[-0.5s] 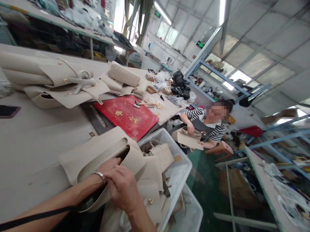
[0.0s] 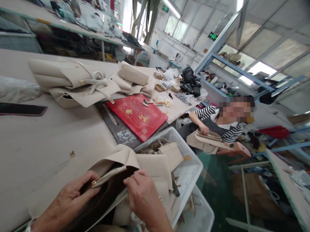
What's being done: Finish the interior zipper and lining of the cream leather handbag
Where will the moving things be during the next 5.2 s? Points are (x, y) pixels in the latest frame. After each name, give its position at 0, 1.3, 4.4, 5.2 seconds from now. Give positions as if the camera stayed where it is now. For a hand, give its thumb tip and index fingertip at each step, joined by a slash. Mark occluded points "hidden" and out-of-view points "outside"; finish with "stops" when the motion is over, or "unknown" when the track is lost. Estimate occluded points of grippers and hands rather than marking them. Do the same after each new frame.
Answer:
cream leather handbag: (92, 187) (99, 184) (90, 190) (90, 186)
left hand: (104, 184)/(102, 186) (119, 164)/(128, 167) unknown
right hand: (129, 183)/(122, 184) (117, 171)/(114, 174) (117, 175)/(122, 175) (131, 182)/(127, 164)

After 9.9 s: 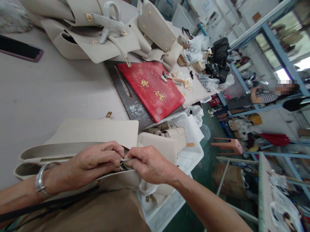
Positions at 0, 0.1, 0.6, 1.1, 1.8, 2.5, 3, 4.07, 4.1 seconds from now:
cream leather handbag: (85, 153) (85, 153) (84, 152) (84, 153) (86, 152) (85, 158) (86, 157) (86, 162) (86, 162)
left hand: (118, 161)/(119, 170) (118, 162)/(119, 172) (118, 159)/(118, 169) (117, 160)/(117, 170) (117, 161)/(120, 170) (113, 168)/(118, 178) (117, 174)/(123, 181) (107, 183)/(112, 192) (107, 183)/(111, 192)
right hand: (128, 162)/(127, 168) (129, 162)/(127, 168) (128, 162)/(126, 167) (128, 162)/(126, 167) (130, 163)/(126, 166) (130, 172)/(127, 171) (131, 180)/(127, 174) (129, 181)/(122, 187) (129, 181)/(122, 188)

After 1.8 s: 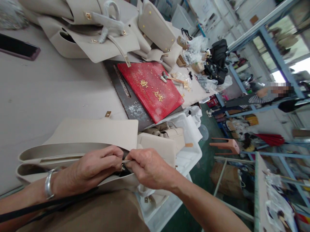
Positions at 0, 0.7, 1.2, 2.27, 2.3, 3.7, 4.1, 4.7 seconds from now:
cream leather handbag: (85, 153) (83, 159) (84, 159) (84, 164) (85, 164) (85, 161) stops
left hand: (116, 163)/(120, 172) (112, 170)/(117, 179) (116, 176)/(122, 183) (106, 184)/(110, 194) (106, 185)/(110, 194) unknown
right hand: (129, 165)/(125, 167) (129, 173)/(126, 173) (130, 182)/(126, 176) (128, 182)/(121, 189) (128, 182)/(121, 189) (131, 184)/(120, 181) (132, 181)/(125, 191) (132, 180)/(129, 181)

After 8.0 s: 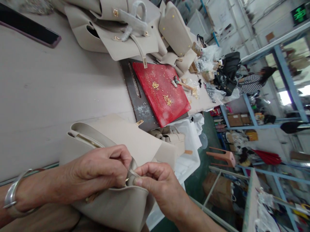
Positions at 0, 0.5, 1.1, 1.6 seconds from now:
cream leather handbag: (111, 171) (112, 169) (110, 164) (110, 163)
left hand: (121, 174)/(115, 190) (123, 175)/(115, 189) (127, 171)/(125, 186) (124, 174)/(128, 190)
right hand: (127, 182)/(130, 183) (127, 184)/(131, 181) (135, 181)/(130, 186) (135, 181)/(133, 187)

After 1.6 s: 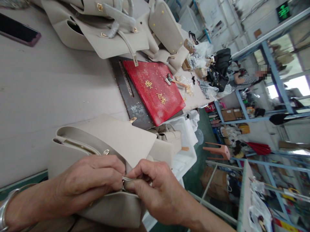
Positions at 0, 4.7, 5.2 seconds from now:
cream leather handbag: (99, 168) (100, 162) (73, 167)
left hand: (115, 179)/(120, 195) (108, 189)/(117, 197) unknown
right hand: (127, 185)/(126, 191) (131, 192)/(124, 195) unknown

